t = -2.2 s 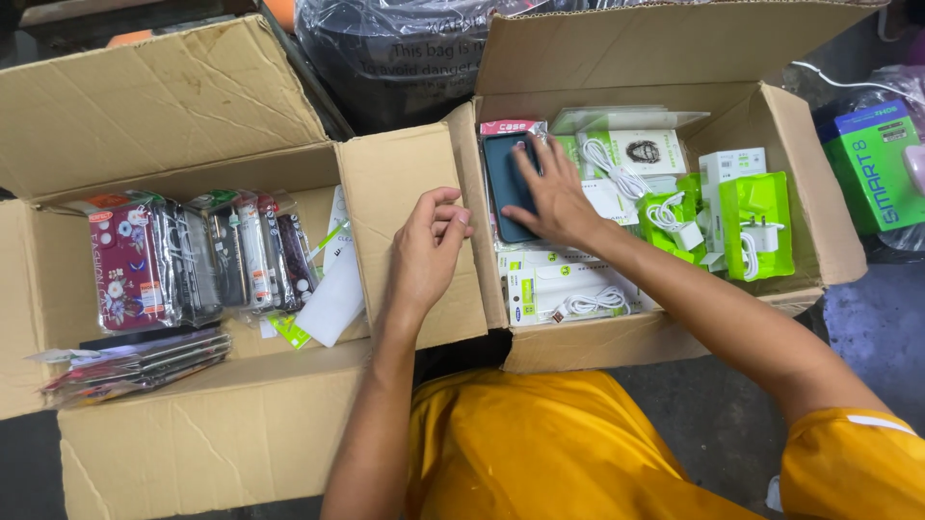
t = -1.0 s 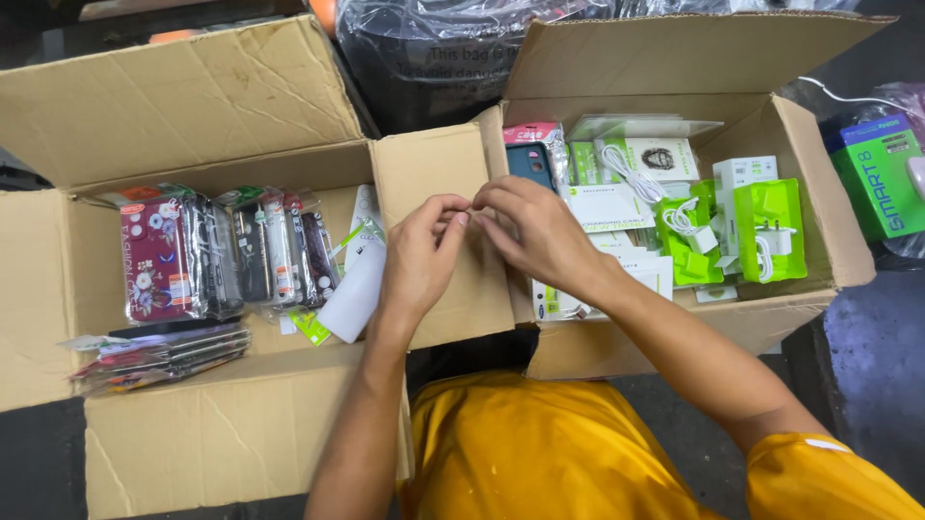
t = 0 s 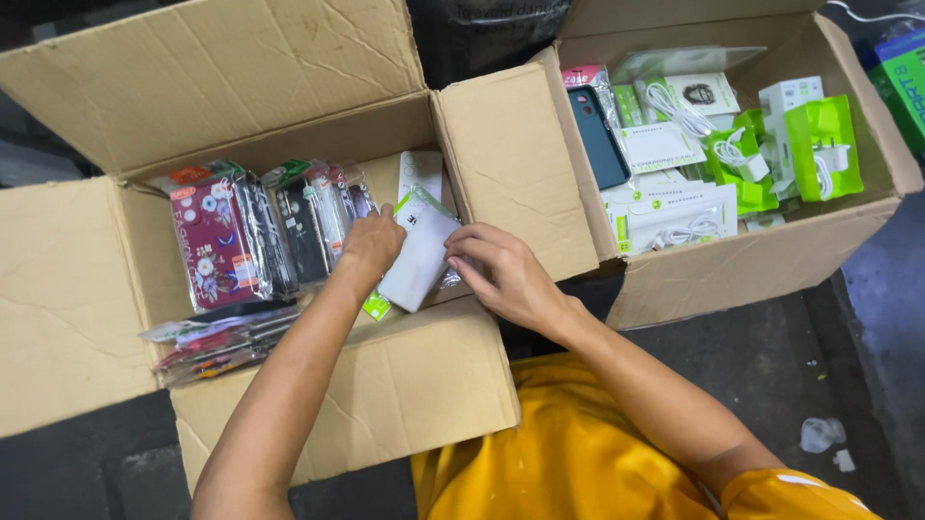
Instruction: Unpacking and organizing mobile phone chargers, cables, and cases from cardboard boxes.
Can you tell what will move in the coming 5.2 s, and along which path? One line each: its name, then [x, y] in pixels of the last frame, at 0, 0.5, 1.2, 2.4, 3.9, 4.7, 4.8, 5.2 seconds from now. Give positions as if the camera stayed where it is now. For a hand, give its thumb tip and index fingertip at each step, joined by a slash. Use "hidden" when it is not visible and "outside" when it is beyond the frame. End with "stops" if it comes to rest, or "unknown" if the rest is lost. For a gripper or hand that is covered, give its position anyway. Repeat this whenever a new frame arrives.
black phone case with white insert: hidden hidden [372, 243] [469, 263] [509, 237] [509, 232] [511, 229] [516, 229]
clear printed plastic sleeve with pink tab: hidden hidden [375, 243] [467, 256] [506, 238] [498, 232] stops
left hand: [389, 238]/[389, 237] [389, 223]/[390, 226] [353, 220]/[346, 215] [413, 270]/[387, 218] [408, 263]/[405, 252] [388, 247]/[376, 242] [378, 247]/[364, 243] [436, 261]/[423, 247]
right hand: [454, 262]/[451, 255] [454, 271]/[451, 262] [450, 268]/[445, 254] [480, 284]/[484, 254] [496, 276]/[485, 228] [495, 276]/[479, 189] [500, 269]/[484, 185] [506, 265]/[476, 184]

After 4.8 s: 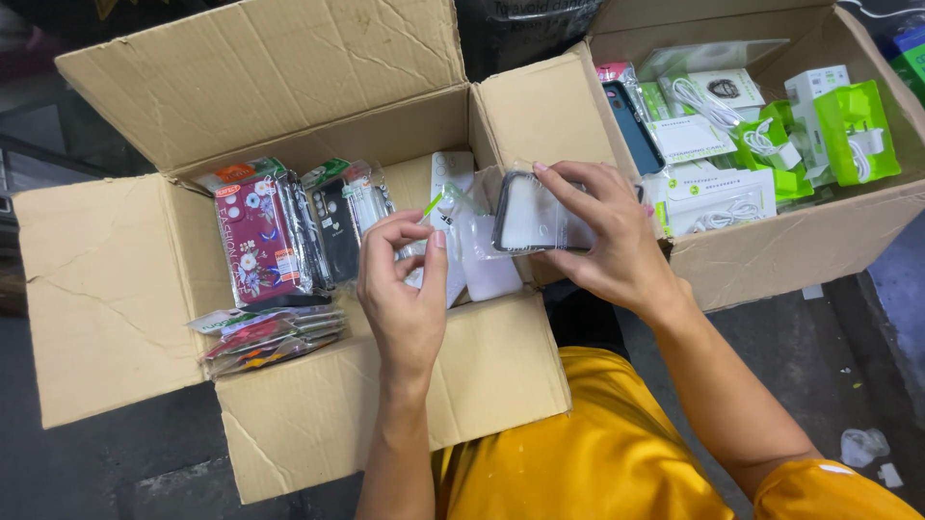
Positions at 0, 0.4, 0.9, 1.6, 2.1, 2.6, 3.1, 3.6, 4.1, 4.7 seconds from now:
black phone case with white insert: [564, 212] [569, 212] [558, 214] [546, 216] [540, 221] [535, 226] [537, 222] [512, 232] [478, 227] [337, 232]
clear printed plastic sleeve with pink tab: [552, 214] [556, 212] [554, 213] [548, 215] [541, 219] [538, 223] [537, 220] [529, 224] [532, 222] [522, 190]
left hand: [438, 233]/[425, 230] [493, 246]/[480, 233] [488, 249]/[484, 238] [476, 234]/[467, 229] [454, 229]/[451, 230] [445, 220]/[455, 232] [468, 251]/[456, 236] [445, 250]/[435, 239] [428, 245]/[409, 232] [263, 249]/[233, 241]
right hand: [551, 255]/[539, 169] [557, 250]/[532, 168] [549, 252]/[520, 168] [545, 260]/[495, 193] [539, 267]/[484, 203] [534, 273]/[480, 206] [528, 264]/[496, 187] [527, 269]/[498, 187] [528, 265]/[511, 180] [533, 235]/[546, 151]

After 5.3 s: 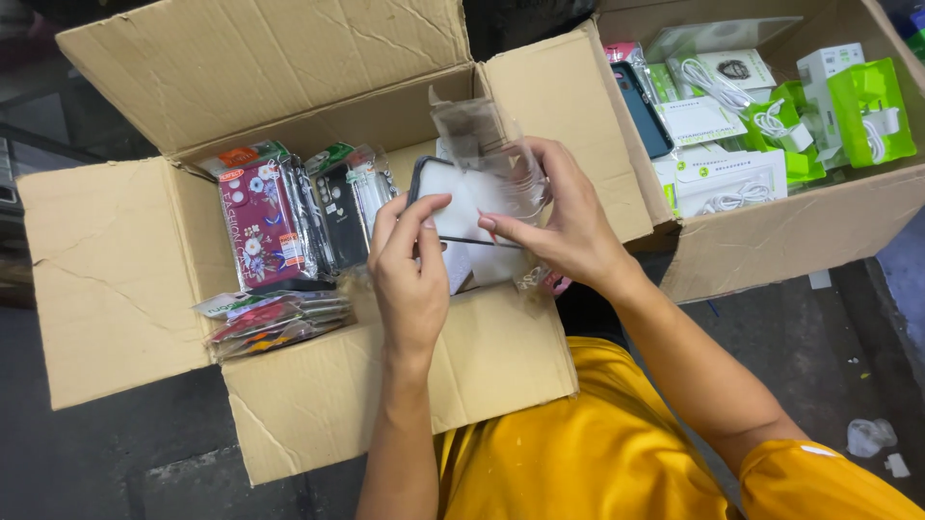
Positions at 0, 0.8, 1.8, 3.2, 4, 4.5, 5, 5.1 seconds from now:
black phone case with white insert: [477, 204] [483, 207] [484, 217] [497, 210] [493, 205] [531, 212] [588, 176] [599, 163]
clear printed plastic sleeve with pink tab: [503, 176] [513, 254] [500, 286] [499, 285] [492, 283] [509, 263] [557, 238] [573, 219]
left hand: [429, 221]/[440, 199] [452, 215]/[451, 203] [438, 211]/[443, 198] [480, 225]/[472, 207] [484, 218]/[474, 208] [521, 228]/[505, 209] [576, 194]/[560, 170] [592, 184]/[567, 157]
right hand: [486, 223]/[512, 149] [524, 184]/[528, 167] [531, 210]/[498, 196] [507, 209]/[509, 168] [490, 227]/[490, 179] [526, 215]/[526, 187] [585, 187]/[583, 175] [608, 169]/[609, 157]

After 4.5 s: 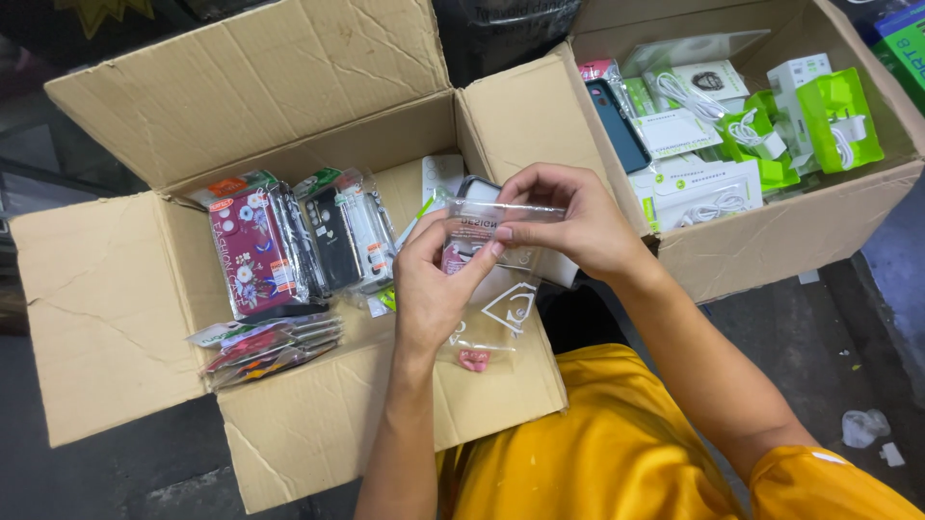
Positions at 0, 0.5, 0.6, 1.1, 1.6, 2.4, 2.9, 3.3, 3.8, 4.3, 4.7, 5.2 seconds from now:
black phone case with white insert: [509, 231] [561, 193] [571, 179] [594, 153] [662, 132] [623, 137] [602, 161] [605, 166] [607, 170] stops
clear printed plastic sleeve with pink tab: [491, 282] [545, 249] [561, 228] [642, 111] [631, 97] [656, 90] [629, 106] [616, 105] [611, 103] [614, 103] [638, 100] [631, 98]
left hand: [500, 247]/[484, 230] [551, 210]/[534, 188] [566, 199]/[540, 175] [553, 171]/[535, 149] [640, 151]/[619, 130] [592, 134]/[583, 122] [561, 159]/[558, 149] [565, 165]/[558, 153] [567, 169]/[563, 158] stops
right hand: [504, 234]/[503, 207] [560, 202]/[557, 191] [581, 184]/[581, 172] [717, 63]/[726, 50] [718, 91]/[716, 75] [713, 95]/[699, 101] [667, 119]/[672, 140] [644, 149]/[673, 158] [628, 152]/[649, 151] [635, 153]/[653, 155] [636, 161]/[621, 124] [612, 157]/[597, 116]

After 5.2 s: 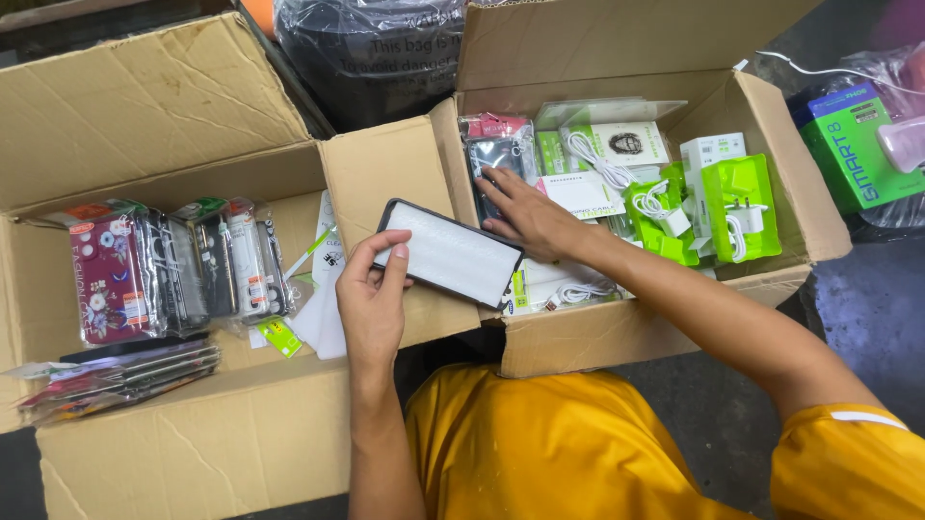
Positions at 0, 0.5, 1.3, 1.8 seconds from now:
right hand: [486, 225]/[480, 179] [492, 232]/[508, 168] [497, 209]/[490, 188] [515, 262]/[487, 224]

